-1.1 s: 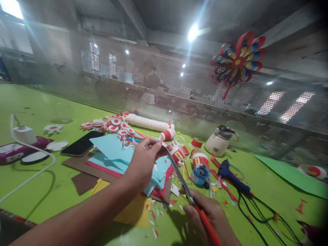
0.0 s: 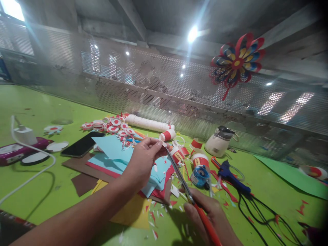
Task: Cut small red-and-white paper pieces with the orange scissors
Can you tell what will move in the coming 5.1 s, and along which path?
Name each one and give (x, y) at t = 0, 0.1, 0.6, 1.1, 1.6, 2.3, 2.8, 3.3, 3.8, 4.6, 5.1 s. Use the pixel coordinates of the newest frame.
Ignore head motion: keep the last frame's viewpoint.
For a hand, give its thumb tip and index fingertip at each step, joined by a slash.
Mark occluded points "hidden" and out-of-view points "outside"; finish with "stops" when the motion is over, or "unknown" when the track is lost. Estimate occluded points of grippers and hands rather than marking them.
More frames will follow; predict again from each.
orange-handled scissors: (190, 198) (190, 198) (192, 198) (192, 198) (193, 199) (194, 201) (195, 201) (192, 209) (192, 196) stops
right hand: (184, 203)/(180, 202) (185, 202)/(180, 201) (189, 205)/(181, 209) (190, 206)/(180, 204) (189, 208)/(180, 201) (189, 208)/(182, 208) (189, 208)/(182, 206) (185, 215)/(179, 210) (187, 203)/(182, 199) stops

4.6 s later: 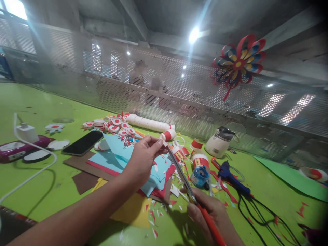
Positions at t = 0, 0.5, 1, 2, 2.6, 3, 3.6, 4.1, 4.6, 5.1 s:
right hand: (187, 203)/(180, 197) (186, 202)/(180, 198) (186, 202)/(181, 200) (186, 201)/(180, 199) (187, 201)/(180, 200) (186, 202)/(180, 201) (185, 203)/(182, 204) (187, 202)/(179, 196) (190, 203)/(183, 200) (191, 205)/(184, 200)

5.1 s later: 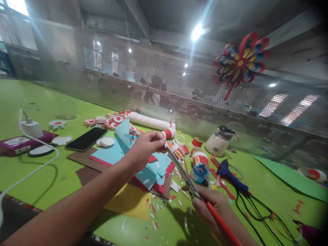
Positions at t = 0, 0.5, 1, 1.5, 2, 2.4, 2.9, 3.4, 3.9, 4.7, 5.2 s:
right hand: (190, 199)/(184, 195) (190, 198)/(183, 196) (188, 201)/(181, 198) (188, 198)/(181, 194) (188, 197)/(181, 194) (188, 195)/(181, 194) (189, 196)/(180, 197) (187, 196)/(181, 199) (187, 196)/(179, 195) (185, 194)/(182, 192) (186, 196)/(180, 196)

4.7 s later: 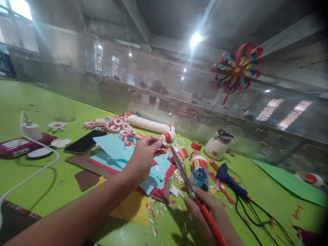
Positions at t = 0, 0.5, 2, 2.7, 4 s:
right hand: (185, 198)/(182, 196) (186, 201)/(180, 201) (186, 201)/(184, 207) (186, 200)/(184, 207) (194, 204)/(183, 201)

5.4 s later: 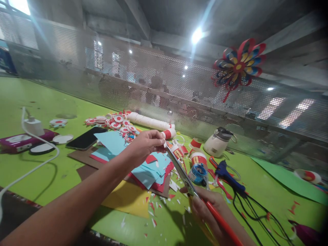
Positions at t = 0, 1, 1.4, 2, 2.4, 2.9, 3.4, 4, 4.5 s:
orange-handled scissors: (194, 192) (193, 198) (194, 186) (193, 190) (193, 191) (195, 189) (198, 186) (193, 188) (193, 189)
right hand: (191, 196)/(182, 197) (189, 204)/(180, 203) (190, 191)/(183, 190) (187, 195)/(182, 195) (186, 196)/(182, 195) (197, 199)/(186, 195) (197, 194)/(187, 190) (191, 195)/(180, 191) (190, 194)/(180, 191)

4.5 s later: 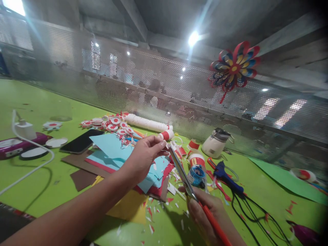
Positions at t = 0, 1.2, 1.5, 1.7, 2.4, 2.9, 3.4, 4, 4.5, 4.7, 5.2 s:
right hand: (188, 198)/(178, 195) (189, 199)/(178, 195) (189, 199)/(178, 196) (189, 199)/(178, 195) (187, 199)/(180, 196) (187, 200)/(180, 196) (186, 195)/(180, 194) (190, 202)/(178, 197) (192, 203)/(181, 200) (189, 204)/(179, 202) (189, 204)/(181, 210)

